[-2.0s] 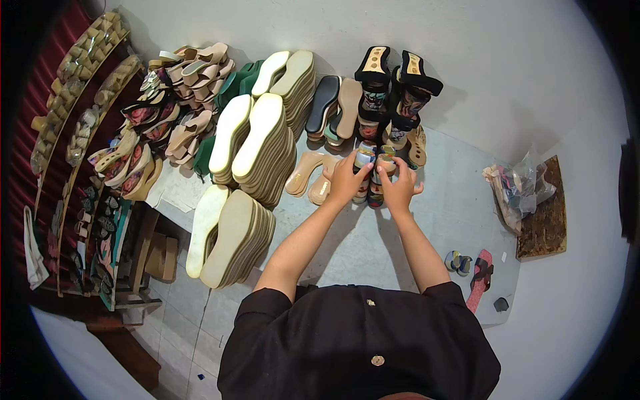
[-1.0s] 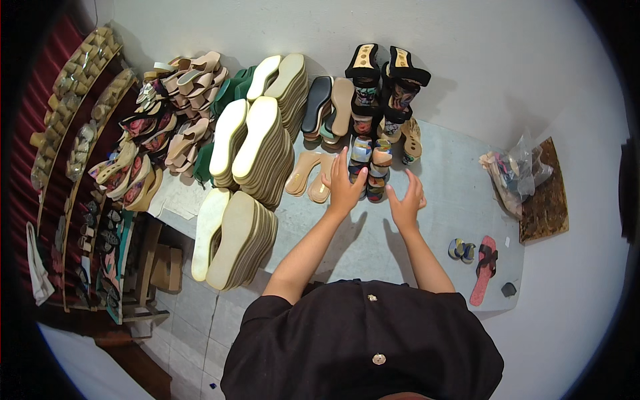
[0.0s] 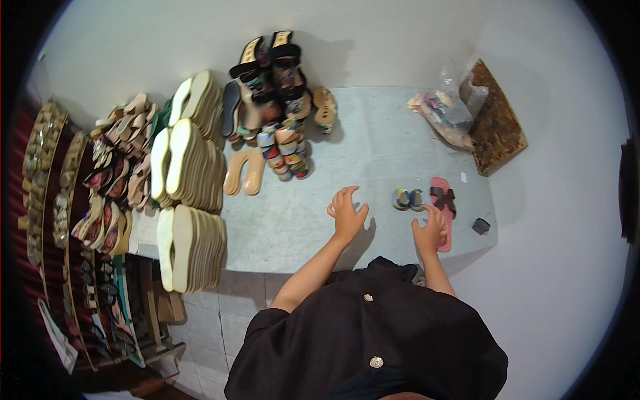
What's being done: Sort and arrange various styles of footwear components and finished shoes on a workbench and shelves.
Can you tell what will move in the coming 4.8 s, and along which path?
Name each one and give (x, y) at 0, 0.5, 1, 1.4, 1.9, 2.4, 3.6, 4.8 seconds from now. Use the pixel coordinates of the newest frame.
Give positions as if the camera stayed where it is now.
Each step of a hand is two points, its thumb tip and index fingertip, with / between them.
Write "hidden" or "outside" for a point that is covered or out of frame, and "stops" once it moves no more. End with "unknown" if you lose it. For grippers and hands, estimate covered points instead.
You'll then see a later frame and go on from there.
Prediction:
small blue and yellow sandal: (401, 199) (399, 198) (398, 198) (378, 198) (255, 137) (263, 120) stops
small blue and yellow sandal: (416, 199) (415, 200) (414, 199) (405, 197) (322, 139) (286, 116) stops
left hand: (364, 206)/(355, 186) (405, 209)/(392, 192) (401, 209)/(386, 193) (383, 209)/(366, 195) (269, 146)/(233, 138) (276, 124)/(252, 122) (276, 130)/(267, 124) (290, 168)/(277, 157)
right hand: (416, 221)/(424, 208) (412, 219)/(419, 198) (408, 213)/(415, 195) (398, 209)/(408, 191) (319, 155)/(336, 132) (284, 125)/(301, 110) (292, 124)/(301, 114) (298, 166)/(310, 153)

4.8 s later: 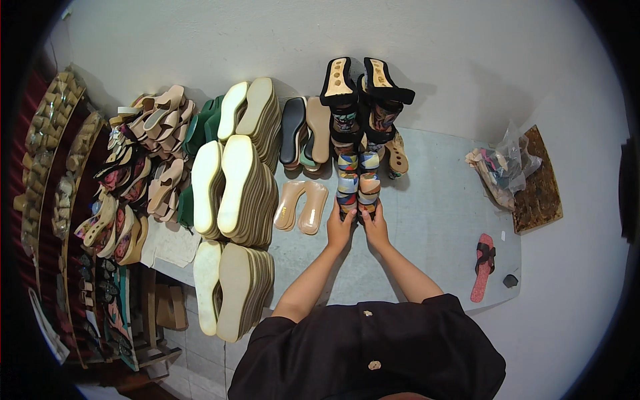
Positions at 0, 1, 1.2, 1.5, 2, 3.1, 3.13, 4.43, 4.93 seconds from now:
left hand: (355, 211)/(339, 195) (349, 222)/(331, 207) (342, 230)/(339, 227) (344, 250)/(338, 238) (337, 285)/(327, 269) (245, 321)/(242, 311) (244, 320)/(241, 311) (172, 325)/(160, 323) (108, 262)/(95, 257)
right hand: (365, 211)/(374, 197) (374, 230)/(382, 218) (373, 235)/(377, 231) (372, 252)/(378, 239) (369, 278)/(371, 264) (361, 337)/(360, 329) (358, 337)/(357, 329) (168, 324)/(169, 320) (109, 246)/(107, 234)

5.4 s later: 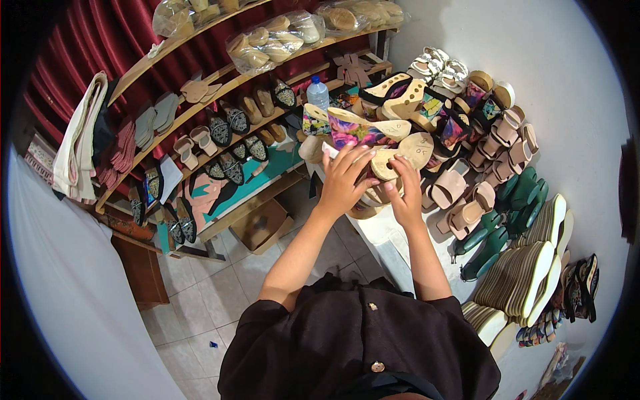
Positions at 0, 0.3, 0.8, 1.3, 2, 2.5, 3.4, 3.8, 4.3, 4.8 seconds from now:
pale pink slide sandal with grey insole: (186, 152) (186, 152) (186, 152) (186, 152) (186, 152) (186, 152) (184, 162) (207, 167) (260, 193) (402, 253)
pale pink slide sandal with grey insole: (204, 141) (204, 141) (204, 141) (204, 141) (204, 141) (204, 141) (202, 143) (229, 154) (328, 261) (437, 296)
left hand: (377, 183)/(371, 154) (375, 191)/(364, 157) (381, 203)/(362, 162) (364, 206)/(345, 173) (317, 202)/(304, 195) (215, 175)/(201, 171) (199, 178)/(187, 173) (206, 194)/(198, 176) (224, 213)/(239, 181) (375, 261)/(377, 236)
right hand: (385, 184)/(392, 163) (382, 184)/(391, 163) (379, 187)/(394, 163) (387, 191)/(405, 167) (326, 217)/(327, 204) (247, 178)/(250, 167) (210, 160)/(213, 151) (234, 184)/(238, 170) (325, 303)/(356, 310) (418, 317)/(437, 324)

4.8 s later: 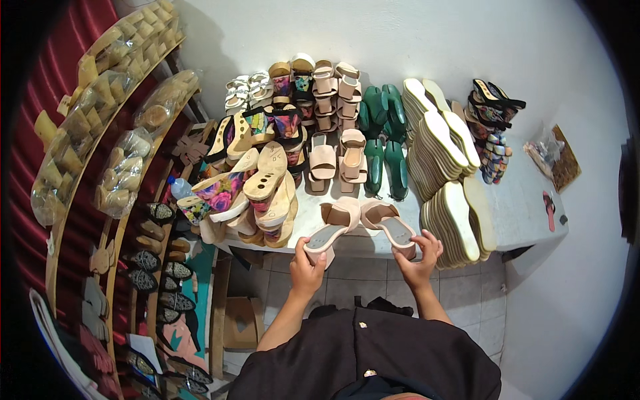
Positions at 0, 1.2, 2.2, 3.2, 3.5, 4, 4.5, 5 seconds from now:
pale pink slide sandal with grey insole: (331, 229) (339, 209) (347, 207) (350, 154) (331, 137) (354, 141) (330, 116) (330, 129)
pale pink slide sandal with grey insole: (388, 226) (379, 221) (376, 208) (377, 194) stops
left hand: (323, 254)/(306, 239) (342, 212)/(340, 191) (341, 211)/(324, 192) (350, 201)/(325, 171) (339, 173)/(313, 152) (341, 190)/(324, 156) (328, 152)/(320, 149) (322, 154)/(319, 145)
right hand: (396, 252)/(413, 240) (390, 253)/(402, 233) (378, 243)/(390, 213) (375, 160)/(375, 127) (382, 185)/(382, 168) (379, 140)/(358, 117) (342, 145)/(358, 129) (341, 176)/(337, 147)

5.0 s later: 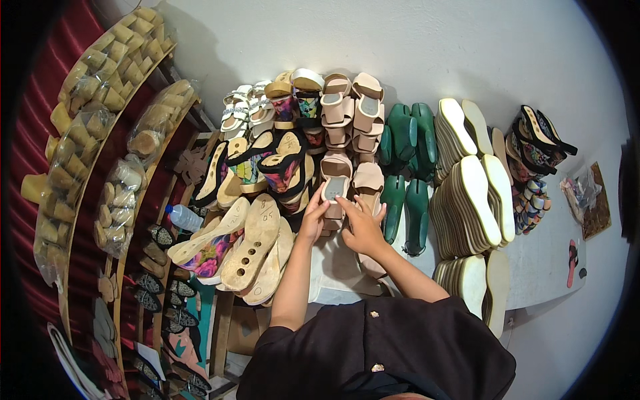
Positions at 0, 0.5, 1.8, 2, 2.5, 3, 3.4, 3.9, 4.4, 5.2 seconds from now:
pale pink slide sandal with grey insole: (335, 182) (332, 194) (329, 202) (329, 202) hidden hidden hidden hidden hidden hidden
pale pink slide sandal with grey insole: (374, 267) (374, 267) (373, 260) (361, 232) (340, 194) (330, 181) (330, 180) (335, 182) (332, 192) (332, 192)
left hand: (328, 201)/(326, 185) (337, 218)/(315, 202) (368, 289)/(352, 247) (364, 271)/(334, 237) (355, 226)/(319, 208) (341, 206)/(308, 191) (343, 204)/(308, 190) (347, 210)/(317, 189) (344, 248)/(340, 232) (353, 303)/(344, 304)
right hand: (347, 232)/(344, 196) (382, 244)/(383, 229) (408, 259)/(383, 231) (393, 227)/(385, 186) (365, 216)/(372, 198) unknown

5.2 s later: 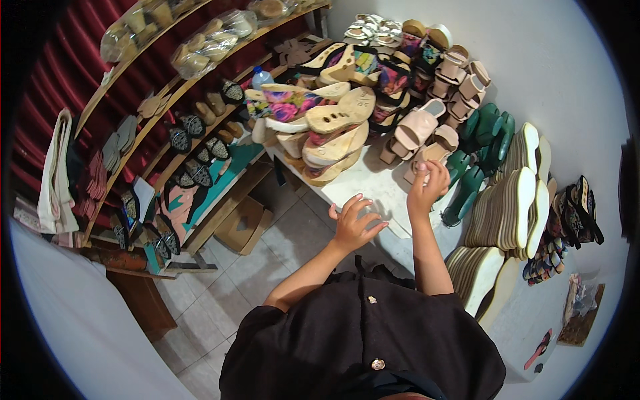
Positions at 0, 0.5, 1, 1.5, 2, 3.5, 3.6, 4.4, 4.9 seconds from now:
black patterned flat shoe: (178, 137) (178, 137) (178, 137) (178, 137) (178, 137) (183, 157) (182, 158) (236, 212) (344, 236)
black patterned flat shoe: (192, 124) (192, 124) (192, 124) (192, 124) (192, 124) (198, 136) (198, 139) (284, 217) (373, 253)
left hand: (384, 225)/(376, 221) (289, 239)/(284, 235) (239, 246)/(234, 241) (205, 198)/(194, 187) (193, 161)/(184, 159) (190, 168)/(189, 165) (188, 176)/(189, 173) (225, 242)/(233, 226) (326, 247)/(332, 242)
right hand: (420, 167)/(423, 165) (363, 209)/(365, 204) (300, 232)/(304, 227) (245, 183)/(247, 174) (216, 152)/(222, 146) (219, 145)/(222, 149) (223, 153)/(227, 156) (302, 261)/(310, 247) (362, 284)/(371, 277)

